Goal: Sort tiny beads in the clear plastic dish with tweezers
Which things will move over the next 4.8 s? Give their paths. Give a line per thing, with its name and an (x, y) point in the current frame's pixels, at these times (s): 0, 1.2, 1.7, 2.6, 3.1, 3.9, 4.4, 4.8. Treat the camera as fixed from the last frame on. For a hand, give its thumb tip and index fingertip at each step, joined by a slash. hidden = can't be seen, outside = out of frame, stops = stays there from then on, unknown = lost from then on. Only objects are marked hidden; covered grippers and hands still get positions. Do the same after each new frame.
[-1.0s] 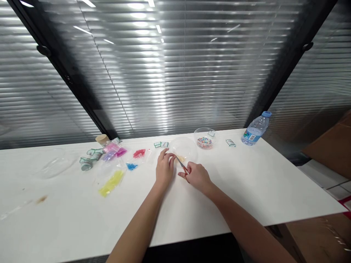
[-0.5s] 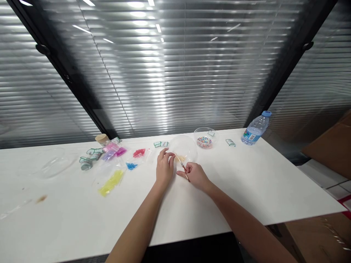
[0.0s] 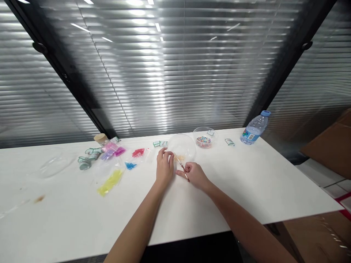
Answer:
clear plastic dish with pale yellow beads: (181, 150) (182, 150) (183, 150) (183, 150) (182, 149) (186, 152) (189, 154) (189, 155)
left hand: (171, 155)/(174, 156) (173, 156)/(175, 156) (173, 156)/(175, 156) (174, 156)/(176, 157) (174, 157)/(175, 157) (173, 160)/(177, 153) stops
right hand: (176, 173)/(189, 173) (176, 172)/(190, 173) (176, 172)/(190, 173) (175, 172)/(189, 173) (176, 170)/(187, 170) (181, 160)/(186, 175) stops

